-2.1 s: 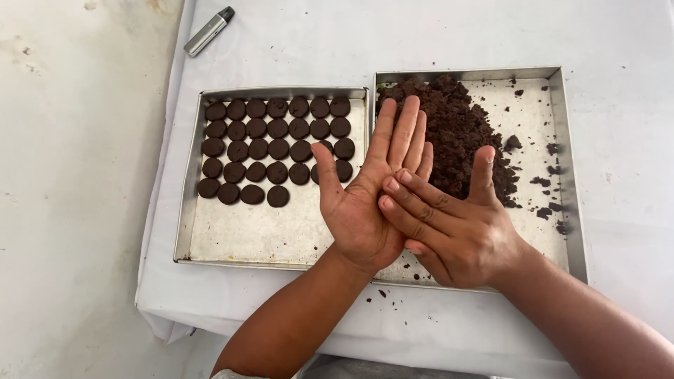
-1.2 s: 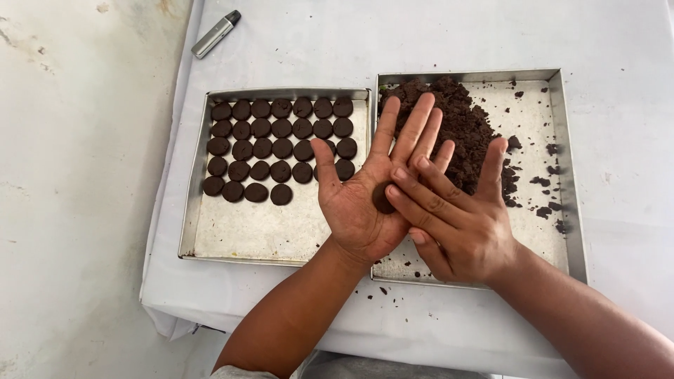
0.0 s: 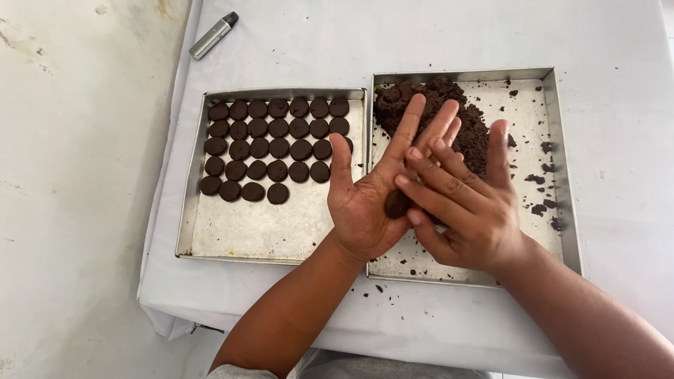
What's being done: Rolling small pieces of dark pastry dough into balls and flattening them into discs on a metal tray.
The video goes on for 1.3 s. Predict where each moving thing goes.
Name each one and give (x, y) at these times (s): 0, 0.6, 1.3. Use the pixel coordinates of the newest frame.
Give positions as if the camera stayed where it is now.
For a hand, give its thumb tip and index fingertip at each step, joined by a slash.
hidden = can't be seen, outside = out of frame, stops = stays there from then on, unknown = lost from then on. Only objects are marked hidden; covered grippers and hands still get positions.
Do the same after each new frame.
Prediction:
dark dough disc: (397, 204) (409, 201) (307, 199)
left hand: (334, 138)/(424, 97) (396, 209)/(397, 198) (296, 201)/(301, 194)
right hand: (413, 205)/(401, 181) (415, 207)/(427, 196) (428, 190)/(424, 176)

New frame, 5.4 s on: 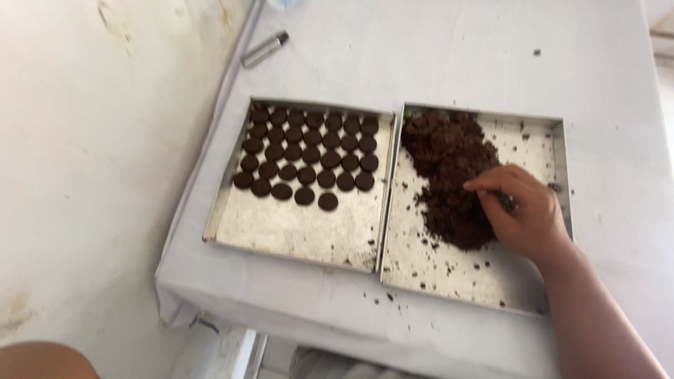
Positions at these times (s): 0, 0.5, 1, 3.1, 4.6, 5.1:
right hand: (484, 187)/(469, 185) (483, 186)/(469, 185) (482, 183)/(467, 184) (474, 213)/(467, 189) (506, 217)/(496, 203) (533, 182)/(524, 173)

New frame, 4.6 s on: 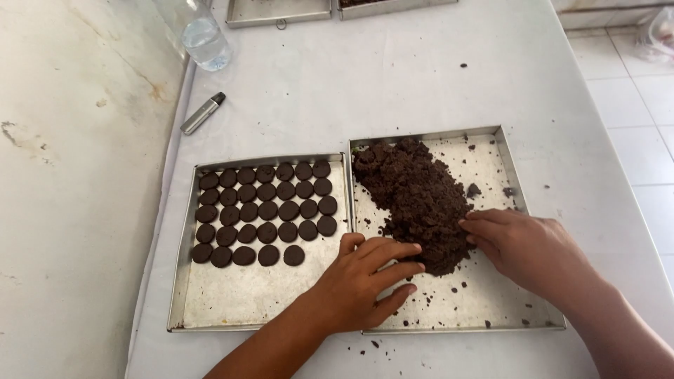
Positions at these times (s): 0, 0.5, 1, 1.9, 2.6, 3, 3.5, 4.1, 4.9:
small lump of dark dough: hidden (485, 207) (466, 193) (477, 183) (446, 201) hidden hidden hidden hidden
left hand: (414, 284)/(421, 269) (417, 280)/(422, 264) (416, 222)/(418, 206) (419, 219)/(419, 202) (439, 214)/(443, 188) (445, 217)/(450, 201) (440, 210)/(448, 192) (376, 167)/(422, 162) (347, 165)/(415, 160)
right hand: (474, 238)/(462, 225) (488, 203)/(478, 194) (471, 195)/(461, 180) (471, 187)/(466, 176) (452, 211)/(435, 193) (450, 211)/(442, 206) (452, 202)/(443, 187) (416, 228)/(402, 200) (404, 241)/(393, 229)

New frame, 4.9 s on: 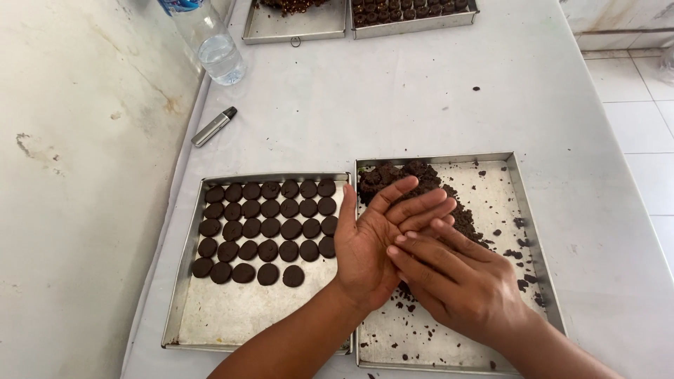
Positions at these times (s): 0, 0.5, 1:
left hand: (347, 186)/(415, 185) (384, 201)/(442, 198) (358, 193)/(402, 193)
right hand: (400, 268)/(389, 255) (418, 253)/(414, 227) (395, 286)/(383, 249)

